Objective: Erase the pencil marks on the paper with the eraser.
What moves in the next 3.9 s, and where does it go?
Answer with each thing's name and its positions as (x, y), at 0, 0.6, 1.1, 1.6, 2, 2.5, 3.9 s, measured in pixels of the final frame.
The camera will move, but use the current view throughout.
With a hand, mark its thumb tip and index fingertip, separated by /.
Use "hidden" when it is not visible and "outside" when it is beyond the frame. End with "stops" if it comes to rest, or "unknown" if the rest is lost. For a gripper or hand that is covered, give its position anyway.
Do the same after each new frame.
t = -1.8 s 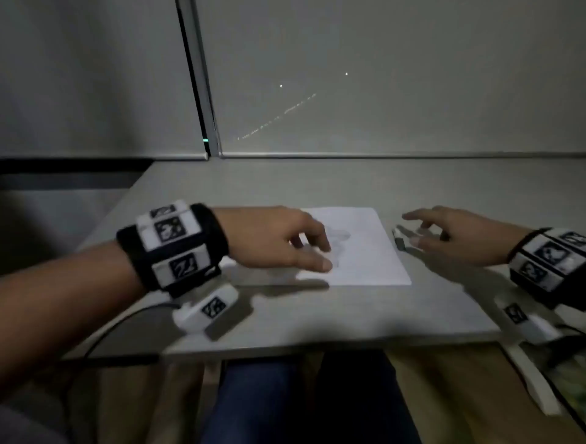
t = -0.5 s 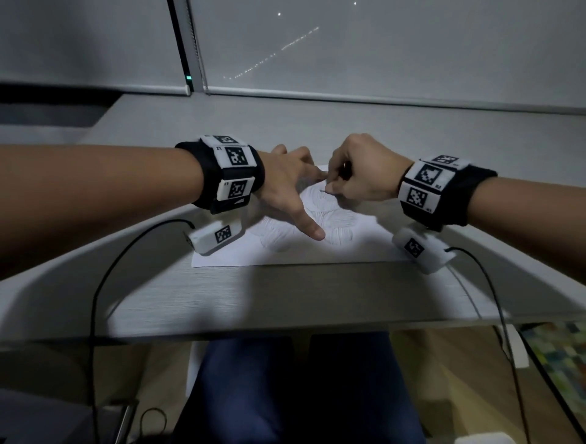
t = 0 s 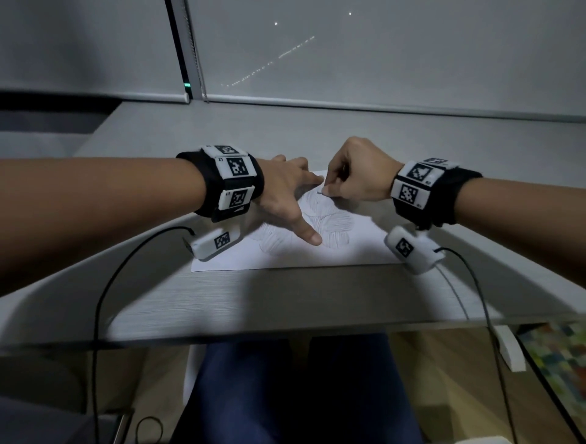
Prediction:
white paper with butterfly pencil sketch: (302, 216) (302, 216) (302, 216) (313, 208) (311, 202) stops
small white eraser: (321, 190) (314, 185) (305, 201) (335, 183) (324, 185) (320, 185) (322, 193)
left hand: (326, 242)/(322, 182) (322, 240)/(317, 187) (322, 241)/(304, 192) (294, 217)/(295, 175) (329, 230)/(309, 173) (330, 249)/(301, 185) (338, 255)/(328, 187)
right hand: (324, 190)/(331, 192) (320, 185)/(322, 189) (314, 196)/(315, 201) (342, 182)/(345, 189) (333, 183)/(332, 187) (323, 184)/(328, 186) (328, 194)/(333, 197)

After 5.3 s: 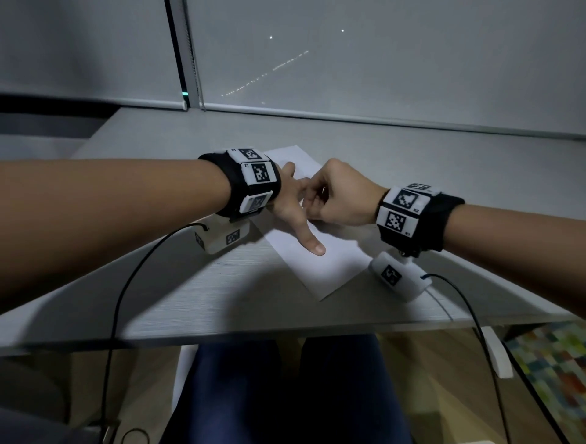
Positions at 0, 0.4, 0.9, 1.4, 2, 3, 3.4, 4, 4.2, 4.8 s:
white paper with butterfly pencil sketch: (302, 206) (305, 221) (300, 228) (300, 228) (300, 228) (300, 228) (300, 228) (324, 241) stops
small white eraser: (304, 209) (344, 201) (324, 203) (317, 207) (328, 191) (329, 212) (329, 210) (334, 197) (324, 196) (320, 190)
left hand: (329, 253)/(315, 194) (316, 238)/(287, 204) (311, 244)/(322, 190) (310, 243)/(322, 194) (310, 243)/(324, 186) (311, 243)/(338, 190) (308, 244)/(338, 192) (313, 233)/(288, 195) (322, 232)/(311, 180) (318, 237)/(318, 177)
right hand: (313, 205)/(313, 211) (351, 199)/(355, 202) (329, 201)/(334, 204) (327, 204)/(328, 211) (335, 189)/(337, 195) (337, 209)/(340, 215) (335, 207)/(338, 212) (337, 195)/(343, 198) (331, 193)/(333, 196) (329, 184)/(329, 191)

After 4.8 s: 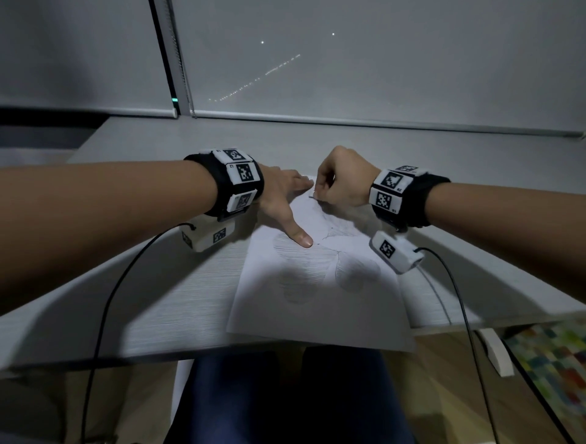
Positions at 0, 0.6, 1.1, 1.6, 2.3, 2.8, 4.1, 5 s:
white paper with butterfly pencil sketch: (319, 249) (319, 249) (319, 249) (319, 249) (319, 249) (319, 249) (312, 233) (315, 227)
small white eraser: (312, 195) (311, 195) (302, 203) (315, 212) (327, 202) (332, 201) (330, 191) (311, 185)
left hand: (311, 243)/(310, 182) (311, 243)/(312, 183) (311, 244)/(307, 191) (313, 247)/(319, 190) (311, 246)/(320, 183) (310, 245)/(320, 182) (310, 232)/(310, 175) (303, 235)/(302, 171)
right hand: (321, 189)/(322, 196) (317, 193)/(319, 200) (310, 201)/(310, 205) (321, 211)/(325, 213) (329, 203)/(335, 202) (333, 202)/(341, 202) (342, 189)/(341, 193) (317, 184)/(319, 186)

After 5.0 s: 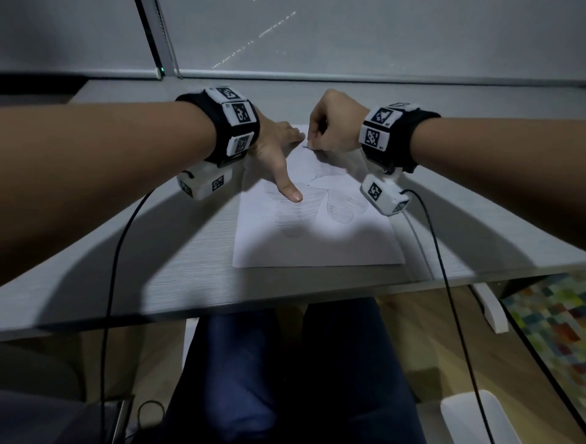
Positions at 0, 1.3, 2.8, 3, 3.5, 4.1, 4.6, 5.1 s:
white paper with butterfly pencil sketch: (311, 189) (297, 184) (311, 187) (317, 189) (322, 194) (322, 194) (322, 194) (314, 188)
small white eraser: (307, 145) (313, 166) (326, 156) (323, 158) (309, 159) (304, 160) (310, 165) (319, 154)
left hand: (299, 196)/(297, 130) (302, 205)/(313, 141) (308, 185)/(279, 152) (304, 191)/(306, 134) (306, 199)/(312, 143) (304, 199)/(308, 142) (301, 199)/(310, 138) (317, 196)/(315, 138)
right hand: (313, 143)/(315, 145) (321, 163)/(323, 166) (336, 154)/(338, 157) (330, 154)/(332, 158) (317, 159)/(319, 162) (313, 157)/(315, 162) (319, 163)/(321, 167) (326, 152)/(328, 155)

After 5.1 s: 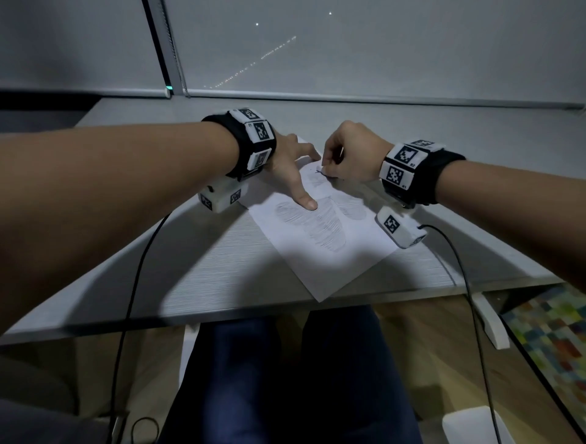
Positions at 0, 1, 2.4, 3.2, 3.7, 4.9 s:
small white eraser: (320, 168) (317, 181) (305, 175) (329, 170) (319, 168) (305, 179)
right hand: (325, 167)/(328, 170) (326, 179)/(328, 183) (313, 174)/(316, 177) (334, 168)/(339, 170) (324, 169)/(328, 171) (314, 178)/(316, 181)

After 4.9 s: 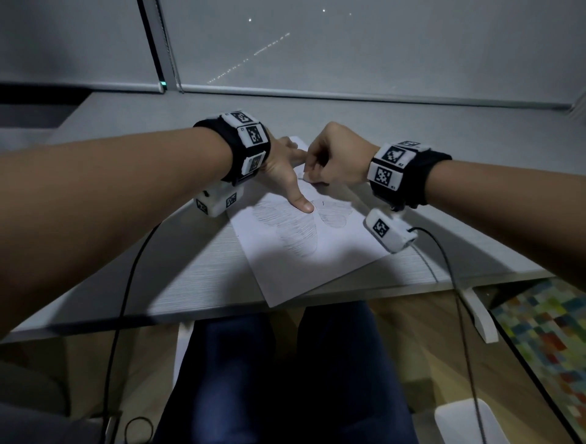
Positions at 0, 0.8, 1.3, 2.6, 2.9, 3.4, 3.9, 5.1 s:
white paper with butterfly pencil sketch: (300, 203) (285, 202) (284, 198) (307, 185) (324, 184) (331, 182) stops
small white eraser: (302, 176) (305, 171) (291, 175) (336, 167) (349, 162) (316, 167) (312, 178) (312, 166)
left hand: (312, 209)/(313, 157) (301, 209)/(303, 152) (295, 206)/(291, 148) (300, 195)/(311, 159) (292, 207)/(288, 164) (309, 203)/(303, 154) (316, 211)/(314, 161) (297, 207)/(305, 156)
right hand: (311, 175)/(313, 178) (311, 170)/(315, 173) (301, 173)/(304, 176) (339, 166)/(346, 167) (356, 163)/(360, 165) (318, 168)/(325, 168) (317, 177)/(321, 178) (317, 165)/(321, 167)

